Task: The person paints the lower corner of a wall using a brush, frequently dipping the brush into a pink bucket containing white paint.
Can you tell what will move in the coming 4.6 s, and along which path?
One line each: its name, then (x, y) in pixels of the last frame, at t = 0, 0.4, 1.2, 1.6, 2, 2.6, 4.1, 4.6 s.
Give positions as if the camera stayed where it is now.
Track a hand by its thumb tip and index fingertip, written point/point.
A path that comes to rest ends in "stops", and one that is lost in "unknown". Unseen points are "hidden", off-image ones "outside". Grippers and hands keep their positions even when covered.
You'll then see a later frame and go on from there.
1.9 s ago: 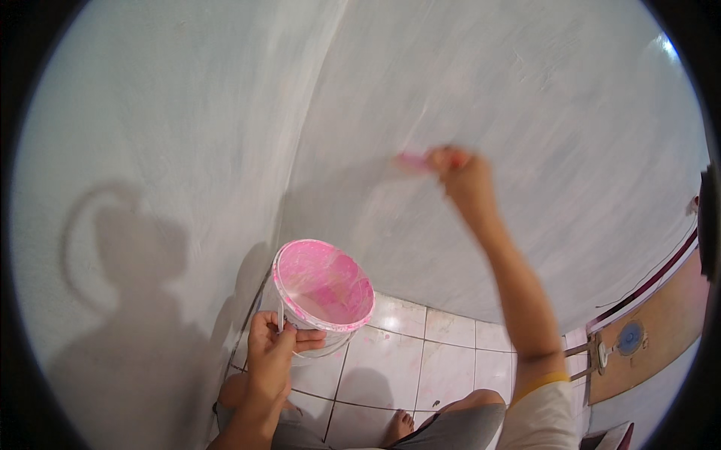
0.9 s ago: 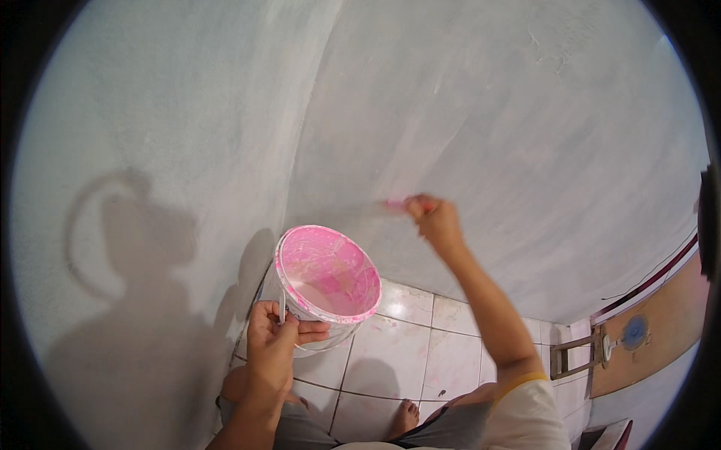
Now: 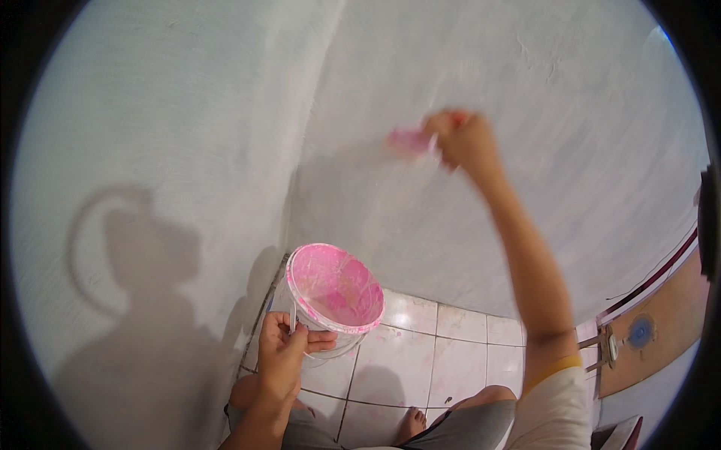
pink paintbrush: (421, 138) (436, 65) (483, 44) (394, 241) (551, 56) (389, 257) (497, 135) (376, 245)
right hand: (429, 120)/(432, 134) (453, 41)/(447, 56) (501, 38)/(492, 44) (400, 237)/(401, 238) (549, 65)/(546, 83) (381, 288)/(383, 272) (519, 137)/(509, 147) (376, 244)/(383, 248)

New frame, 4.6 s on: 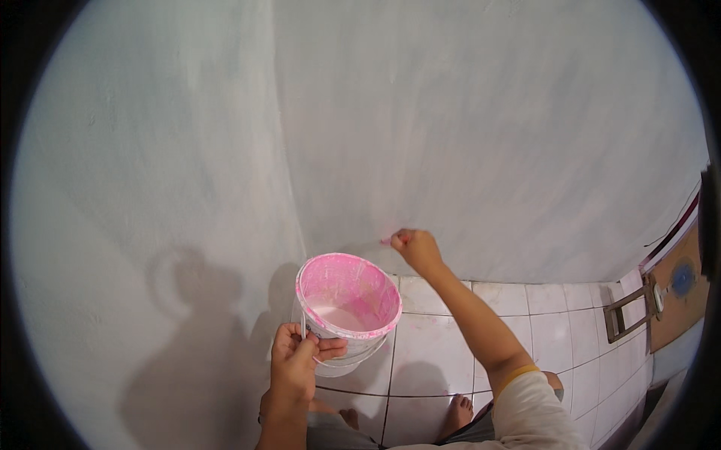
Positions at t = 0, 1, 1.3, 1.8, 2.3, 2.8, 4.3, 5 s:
pink and white paint bucket: (347, 303) (346, 302) (340, 306) (345, 315) (329, 360) (263, 365) hidden hidden
pink paintbrush: (390, 241) (373, 251) (386, 125) (384, 226) outside hidden hidden hidden
left hand: (311, 337)/(310, 331) (312, 336)/(308, 333) (311, 342)/(308, 336) (329, 351)/(320, 347) (309, 408)/(293, 404) (207, 425)/(189, 407) unknown
right hand: (388, 239)/(398, 242) (372, 251)/(378, 253) (394, 114)/(400, 123) (387, 231)/(386, 225) outside unknown

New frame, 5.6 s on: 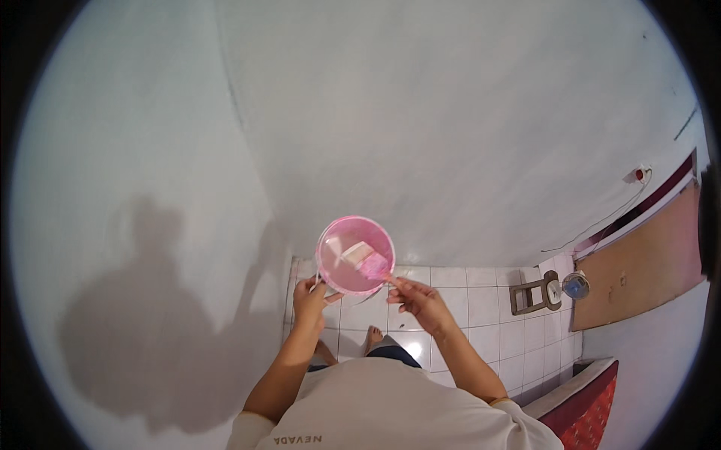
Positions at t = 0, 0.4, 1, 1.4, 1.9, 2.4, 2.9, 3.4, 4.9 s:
pink and white paint bucket: (355, 255) (350, 255) (354, 253) (349, 255) (336, 256) (335, 259) (328, 261) stops
pink paintbrush: (375, 267) (374, 261) (408, 203) (505, 96) (455, 173) (559, 31) (422, 202) (459, 151) (479, 117)
left hand: (326, 280)/(322, 277) (321, 283)/(319, 279) (329, 272)/(325, 272) (325, 276)/(321, 274) (313, 279)/(308, 278) (313, 281)/(308, 281) (306, 280)/(302, 281) stops
right hand: (407, 284)/(398, 280) (394, 286)/(389, 276) (414, 223)/(415, 214) (518, 114)/(509, 104) (464, 179)/(458, 174) (564, 67)/(552, 52) (424, 224)/(418, 218) (468, 158)/(457, 155) (481, 152)/(469, 149)

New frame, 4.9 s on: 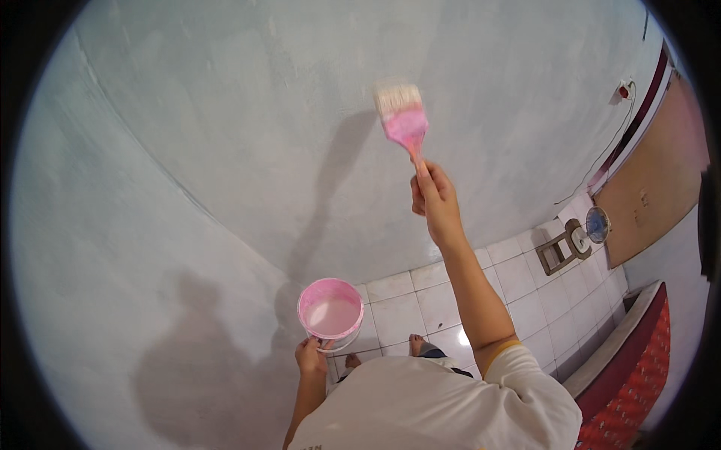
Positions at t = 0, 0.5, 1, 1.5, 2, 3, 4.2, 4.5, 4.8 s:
pink and white paint bucket: (331, 313) (327, 315) (329, 313) (333, 309) (326, 315) (346, 308) (316, 275) (321, 269) (326, 265)
pink paintbrush: (408, 129) (411, 225) (425, 49) (426, 178) (416, 183) (372, 281) (330, 265) (333, 267) (334, 258)
left hand: (316, 339)/(314, 338) (311, 337)/(310, 339) (313, 337)/(312, 337) (314, 335)/(312, 335) (310, 338)/(309, 341) (335, 340)/(330, 337) (304, 305)/(303, 306) (304, 297)/(304, 299) (309, 292)/(308, 294)
right hand: (423, 170)/(411, 169) (410, 229)/(409, 236) (460, 68)/(434, 56) (429, 204)/(419, 204) (422, 193)/(416, 200) (395, 285)/(396, 283) (358, 265)/(352, 268) (361, 268)/(354, 269) (357, 277)/(347, 273)

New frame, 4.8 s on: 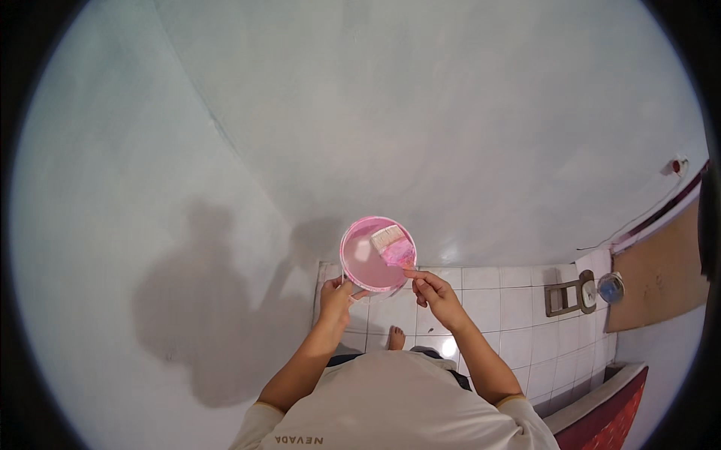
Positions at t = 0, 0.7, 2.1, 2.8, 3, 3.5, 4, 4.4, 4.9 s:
pink and white paint bucket: (379, 254) (383, 262) (366, 260) (361, 264) (355, 265) (356, 266) (350, 268) (353, 273) (351, 291)
pink paintbrush: (399, 253) (534, 48) (559, 17) (475, 175) (514, 110) (451, 204) (482, 160) (480, 158) (429, 239)
left hand: (351, 279)/(348, 280) (349, 290)/(346, 284) (340, 287)/(335, 283) (335, 292)/(331, 286) (333, 292)/(331, 288) (332, 291)/(328, 290) (325, 288)/(324, 292) (327, 288)/(326, 294) (330, 305)/(326, 307)
right hand: (420, 282)/(408, 273) (554, 70)/(533, 60) (570, 49)/(559, 38) (476, 180)/(470, 187) (521, 137)/(507, 144) (451, 217)/(442, 224) (486, 175)/(476, 182) (484, 183)/(472, 182) (429, 251)/(423, 253)

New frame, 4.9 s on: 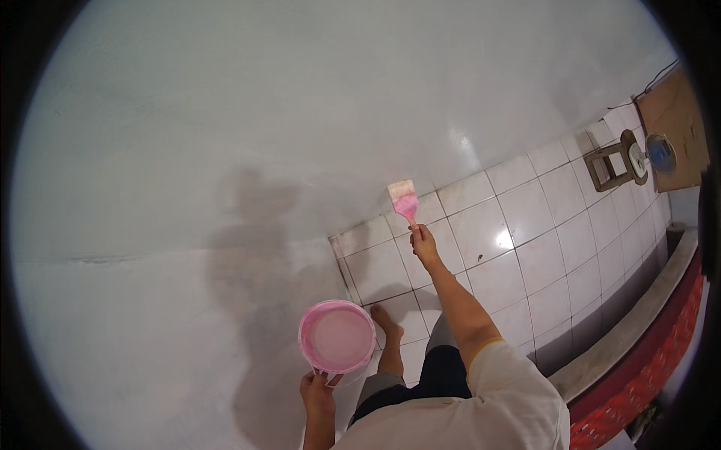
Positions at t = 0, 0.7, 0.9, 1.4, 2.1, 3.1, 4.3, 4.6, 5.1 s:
pink and white paint bucket: (337, 339) (352, 330) (341, 334) (329, 340) (313, 332) (304, 321) (310, 321) (309, 321) (315, 318)
pink paintbrush: (407, 207) (427, 112) (445, 146) (338, 226) (316, 328) (313, 351) hidden hidden (318, 224)
left hand: (320, 370)/(320, 369) (331, 361)/(332, 359) (322, 367)/(324, 363) (316, 369)/(318, 365) (299, 360)/(295, 352) (296, 353)/(298, 344) (304, 353)/(304, 352) stops
right hand: (413, 224)/(408, 227) (472, 188)/(449, 193) (477, 227)/(452, 215) (354, 251)/(357, 235) (317, 328)/(332, 321) (352, 376)/(349, 352) unknown

